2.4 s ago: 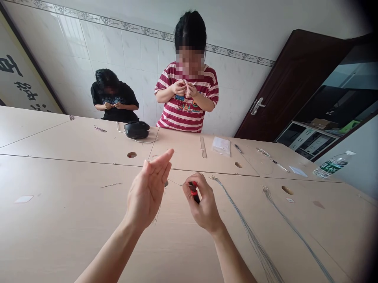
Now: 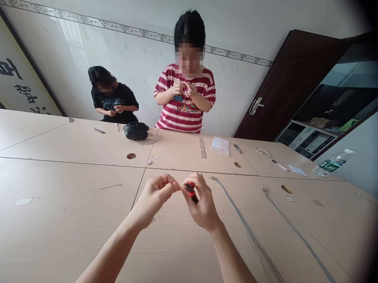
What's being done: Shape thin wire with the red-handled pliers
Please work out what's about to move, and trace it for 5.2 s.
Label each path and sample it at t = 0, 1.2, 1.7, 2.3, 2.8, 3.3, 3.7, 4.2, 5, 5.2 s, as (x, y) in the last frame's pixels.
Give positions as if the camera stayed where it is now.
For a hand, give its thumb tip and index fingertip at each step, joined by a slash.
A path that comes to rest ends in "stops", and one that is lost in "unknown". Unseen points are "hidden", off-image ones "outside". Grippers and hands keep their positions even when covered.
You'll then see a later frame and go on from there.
red-handled pliers: (191, 192) (187, 184) (184, 184) (184, 186) (185, 185) stops
long thin wire: (180, 189) (172, 177) (174, 179) (176, 182) (177, 182) (179, 181) (177, 180) stops
left hand: (177, 185)/(174, 192) (170, 177)/(167, 183) (173, 178)/(171, 185) (176, 180)/(175, 186) (176, 180)/(175, 188) (172, 186)/(180, 187) (172, 187)/(175, 192) (172, 187)/(175, 193) (174, 183)/(179, 186) (175, 179)/(175, 185)
right hand: (185, 189)/(185, 191) (189, 193)/(184, 182) (188, 195)/(181, 183) (186, 192)/(182, 191) (187, 191)/(186, 194) (190, 191)/(189, 193) (189, 190)/(189, 193) (189, 190)/(188, 193) (191, 190)/(191, 193) (189, 190)/(191, 194)

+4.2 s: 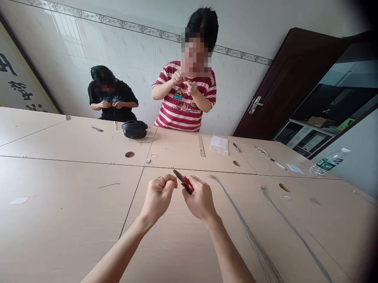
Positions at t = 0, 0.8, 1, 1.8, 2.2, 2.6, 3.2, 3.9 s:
red-handled pliers: (185, 182) (187, 182) (185, 183) (195, 179) (196, 184) stops
long thin wire: (176, 178) (177, 177) (176, 177) (178, 182) (181, 185) stops
left hand: (171, 186)/(174, 191) (173, 181)/(178, 185) (174, 177)/(174, 184) (175, 179)/(173, 186) (177, 185)/(174, 191) (176, 187)/(174, 192) (179, 184)/(177, 189) (179, 182)/(176, 187)
right hand: (188, 189)/(187, 191) (190, 189)/(190, 192) (188, 189)/(190, 192) (186, 182)/(184, 178) (185, 184)/(185, 186) stops

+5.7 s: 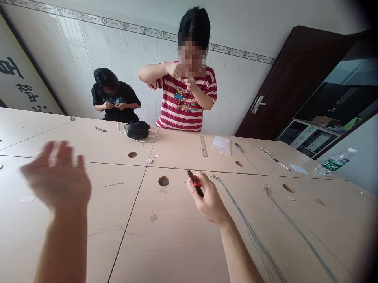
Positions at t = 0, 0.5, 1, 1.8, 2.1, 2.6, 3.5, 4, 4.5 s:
red-handled pliers: (196, 183) (196, 187) (197, 185) (192, 194) (200, 190) (209, 185) (200, 190) (191, 190) (191, 190)
long thin wire: (121, 229) (92, 236) (178, 184) (179, 186) (186, 189) (190, 185) (179, 181) (174, 183) (173, 185)
left hand: (61, 152)/(79, 139) (178, 188)/(196, 213) (154, 180)/(164, 209) (173, 169)/(185, 175) (183, 182)/(195, 199) (187, 192)/(193, 212) (138, 162)/(156, 164) (125, 157)/(145, 145) (168, 167)/(179, 164)
right hand: (190, 184)/(193, 189) (190, 187)/(192, 192) (192, 187)/(193, 190) (189, 194)/(188, 197) (194, 188)/(193, 192) (200, 183)/(201, 188) (193, 187)/(194, 190) (192, 193)/(186, 190) (192, 190)/(187, 188)

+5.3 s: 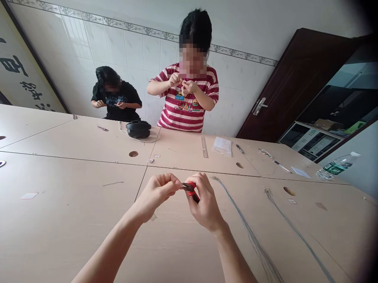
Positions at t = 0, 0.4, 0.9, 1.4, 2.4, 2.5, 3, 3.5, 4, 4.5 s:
red-handled pliers: (191, 189) (192, 190) (192, 191) (192, 183) (185, 184) (185, 184) (185, 184) (186, 185) (185, 190) (183, 196)
long thin wire: (180, 186) (181, 186) (182, 187) (173, 176) (176, 179) (177, 179) (178, 179) (180, 182) (180, 187) (179, 194)
left hand: (178, 186)/(177, 190) (180, 185)/(178, 190) (180, 186)/(178, 191) (171, 175)/(167, 182) (177, 180)/(175, 186) (176, 180)/(176, 186) (176, 180)/(177, 185) (176, 183)/(181, 187) (177, 191)/(182, 192) (174, 196)/(178, 199)
right hand: (190, 191)/(187, 190) (191, 191)/(187, 191) (189, 190)/(187, 191) (193, 189)/(188, 180) (189, 191)/(183, 184) (189, 191)/(183, 185) (189, 191)/(188, 193) (190, 191)/(186, 191) (189, 196)/(186, 195) (187, 201)/(183, 200)

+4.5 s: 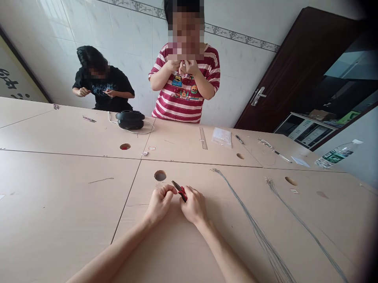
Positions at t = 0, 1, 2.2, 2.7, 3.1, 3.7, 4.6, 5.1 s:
red-handled pliers: (181, 191) (181, 190) (181, 192) (187, 187) (185, 190) (182, 193) (187, 178) (186, 181)
long thin wire: (176, 189) (176, 188) (174, 188) (174, 187) (176, 190) (175, 191) (172, 177) (132, 175)
left hand: (171, 192)/(176, 195) (170, 193)/(174, 195) (173, 187)/(175, 192) (173, 187)/(173, 191) (174, 189)/(174, 193) (175, 190)/(176, 197) (157, 177)/(159, 182) unknown
right hand: (185, 197)/(180, 195) (184, 195)/(182, 196) (185, 196)/(181, 197) (187, 191)/(184, 190) (184, 190)/(182, 189) (180, 193)/(178, 193) (183, 177)/(184, 182) (184, 182)/(185, 187)

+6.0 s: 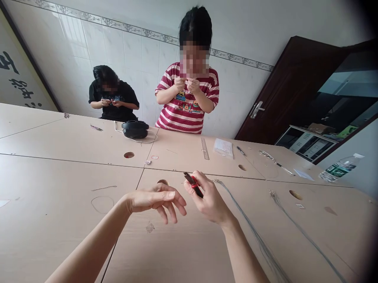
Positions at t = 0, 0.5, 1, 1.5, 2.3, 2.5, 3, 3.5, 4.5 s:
red-handled pliers: (193, 185) (199, 186) (193, 191) (195, 193) (206, 190) (209, 189) (211, 183) (213, 184) (202, 190)
long thin wire: (111, 202) (178, 175) (170, 177) (168, 183) (186, 182) (186, 181) (190, 182) (193, 188) (190, 182)
left hand: (177, 196)/(187, 210) (162, 159)/(166, 177) (129, 141)/(140, 124) (141, 140)/(159, 142) (176, 164)/(183, 171) (173, 160)/(181, 169) (186, 177)/(190, 199) (192, 195)/(187, 221) (144, 152)/(155, 191)
right hand: (188, 186)/(189, 190) (191, 184)/(192, 190) (187, 191)/(189, 195) (188, 191)/(190, 195) (200, 188)/(200, 192) (201, 186)/(202, 190) (203, 180)/(204, 186) (205, 180)/(205, 186) (197, 189)/(197, 192)

